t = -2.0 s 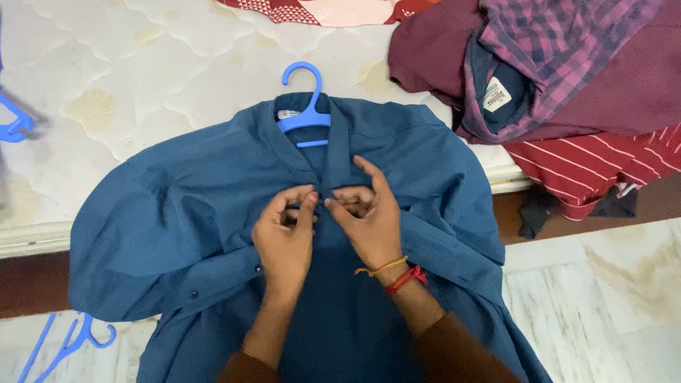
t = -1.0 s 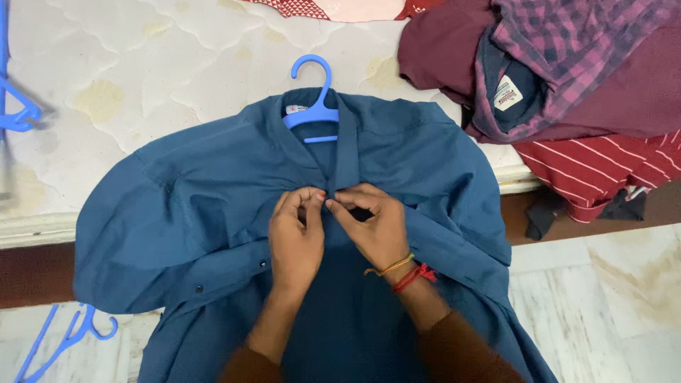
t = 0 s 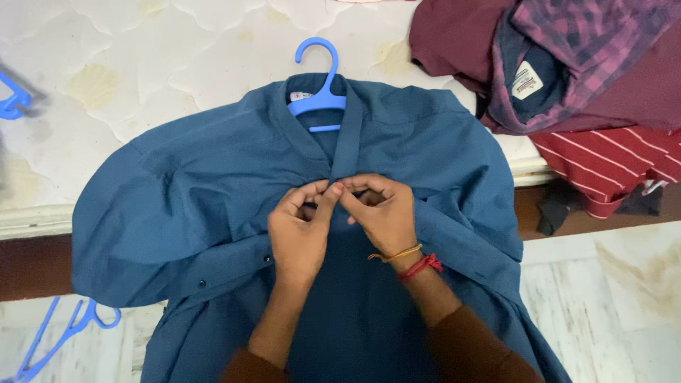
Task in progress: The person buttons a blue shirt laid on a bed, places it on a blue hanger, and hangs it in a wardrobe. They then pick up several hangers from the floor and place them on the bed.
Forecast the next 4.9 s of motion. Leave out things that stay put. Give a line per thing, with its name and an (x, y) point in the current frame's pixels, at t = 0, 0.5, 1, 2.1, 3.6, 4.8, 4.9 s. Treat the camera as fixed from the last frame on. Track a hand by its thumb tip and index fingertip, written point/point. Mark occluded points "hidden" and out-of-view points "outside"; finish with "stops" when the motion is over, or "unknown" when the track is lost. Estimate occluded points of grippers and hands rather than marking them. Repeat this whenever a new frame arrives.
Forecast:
blue button-up shirt: (330, 247) (329, 254) (335, 262) (332, 273) (324, 262) (324, 223) (324, 226)
left hand: (332, 188)/(330, 186) (320, 194)/(333, 200) (324, 197)/(321, 197) (315, 240)/(306, 229) (331, 250)/(315, 223) (294, 148)/(305, 150) (289, 152)/(300, 151)
right hand: (338, 191)/(339, 183) (333, 195)/(342, 206) (340, 194)/(338, 205) (370, 232)/(377, 212) (350, 247)/(357, 238) (373, 145)/(364, 149) (376, 151)/(366, 152)

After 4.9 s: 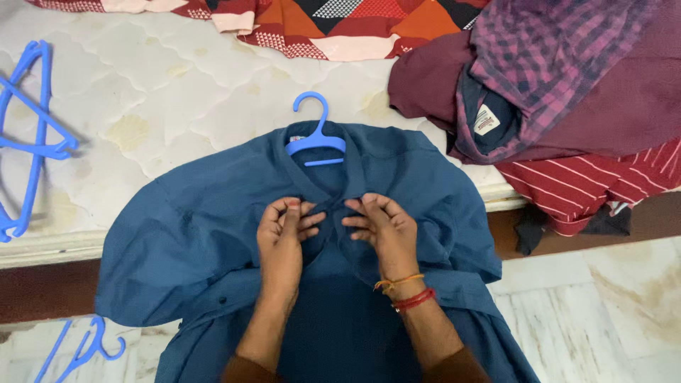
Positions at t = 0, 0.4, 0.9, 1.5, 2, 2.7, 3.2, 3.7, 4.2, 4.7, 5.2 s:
blue button-up shirt: (326, 266) (327, 271) (327, 275) (327, 274) (324, 272) (328, 271) (325, 273) (325, 294) (325, 304) (329, 306) (331, 306)
left hand: (294, 204)/(303, 202) (320, 245)/(320, 240) (333, 263)/(333, 263) (332, 258)/(333, 256) (329, 257)/(333, 253) (326, 253)/(331, 254) (327, 263)/(329, 254) (298, 314)/(293, 305) (279, 319)/(273, 306) (326, 362)/(316, 343) (335, 351)/(336, 338)
right hand: (367, 199)/(359, 199) (342, 260)/(359, 255) (349, 265)/(357, 255) (343, 266)/(344, 255) (343, 259)/(339, 253) (341, 256)/(340, 263) (346, 250)/(341, 253) (357, 303)/(364, 283) (366, 303)/(371, 298) (356, 333)/(358, 302) (347, 346)/(350, 306)

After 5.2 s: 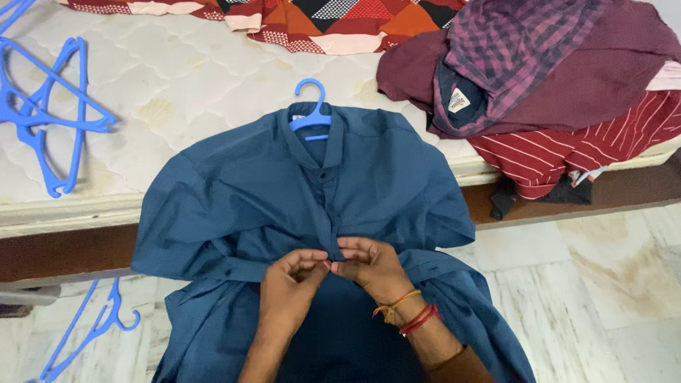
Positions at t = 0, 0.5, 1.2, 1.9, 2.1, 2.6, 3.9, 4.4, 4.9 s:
left hand: (324, 265)/(325, 259) (329, 270)/(328, 271) (326, 268)/(324, 264) (324, 278)/(319, 276) (330, 271)/(325, 270) (328, 268)/(328, 271) (329, 263)/(327, 264) (321, 267)/(323, 262) (243, 291)/(231, 261)
right hand: (334, 268)/(337, 243) (339, 268)/(339, 245) (335, 264)/(338, 245) (343, 254)/(344, 246) (340, 262)/(345, 243) (337, 268)/(340, 241) (334, 259)/(333, 247) (353, 239)/(349, 234) (381, 273)/(389, 264)

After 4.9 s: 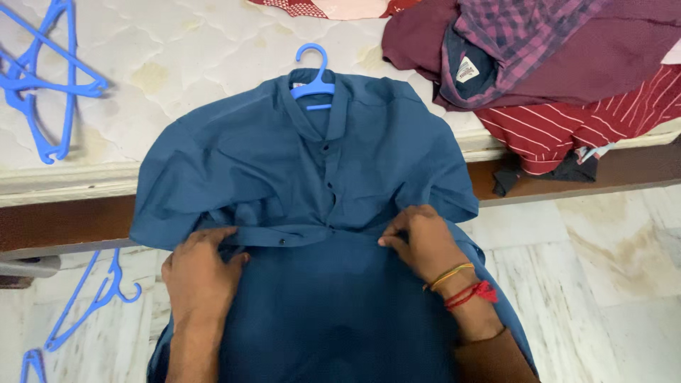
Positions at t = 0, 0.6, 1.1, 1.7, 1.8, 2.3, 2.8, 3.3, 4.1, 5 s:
blue button-up shirt: (322, 215) (320, 215) (320, 216) (320, 220) (319, 219) (317, 222) (315, 241) (311, 234) (309, 220) (309, 215)
left hand: (245, 257)/(232, 228) (245, 232)/(243, 231) (312, 279)/(305, 273) (315, 273)/(309, 261) (315, 280)/(306, 266) (307, 282)/(305, 282) (317, 249)/(312, 246) (317, 264)/(312, 256) (324, 271)/(322, 268) (320, 268)/(326, 263)
right hand: (380, 243)/(388, 235) (356, 259)/(358, 246) (336, 261)/(337, 254) (337, 266)/(340, 262) (337, 267)/(340, 262) (338, 269)/(340, 266) (341, 245)/(336, 238) (335, 272)/(335, 259) (331, 273)/(334, 266) (333, 268)/(331, 261)

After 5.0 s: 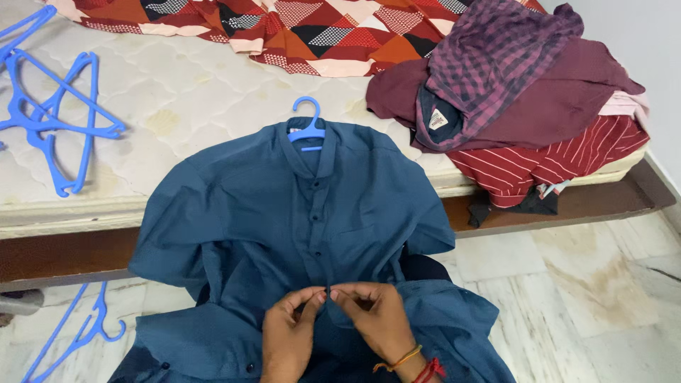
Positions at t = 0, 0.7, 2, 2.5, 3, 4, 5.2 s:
blue button-up shirt: (309, 247) (310, 247) (311, 249) (307, 254) (304, 258) stops
left hand: (320, 297)/(325, 293) (318, 293)/(324, 294) (281, 348)/(276, 334) (310, 380)/(308, 363) (307, 365)/(297, 354) (319, 342)/(309, 344) (312, 341)/(310, 338)
right hand: (333, 296)/(330, 290) (331, 301)/(329, 305) (368, 307)/(372, 303) (329, 335)/(334, 335) (320, 346)/(333, 347) (325, 329)/(322, 333) (320, 338)/(323, 328)

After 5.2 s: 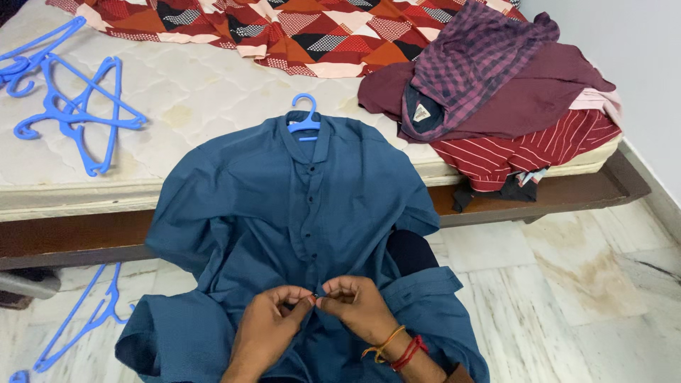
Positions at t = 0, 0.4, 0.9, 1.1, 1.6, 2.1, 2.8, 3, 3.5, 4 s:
left hand: (311, 302)/(310, 302) (310, 298)/(311, 298) (309, 300)/(314, 303) (309, 305)/(309, 303) (312, 308)/(314, 308) (291, 315)/(291, 302) (285, 335)/(282, 323) (305, 317)/(296, 308) (314, 309)/(317, 298) (320, 308)/(321, 300)
right hand: (319, 302)/(321, 295) (323, 293)/(318, 292) (315, 303)/(318, 305) (316, 306)/(316, 309) (326, 292)/(319, 297) (347, 333)/(353, 317) (322, 337)/(329, 340) (327, 319)/(329, 324) (332, 312)/(328, 300) (330, 313)/(329, 300)

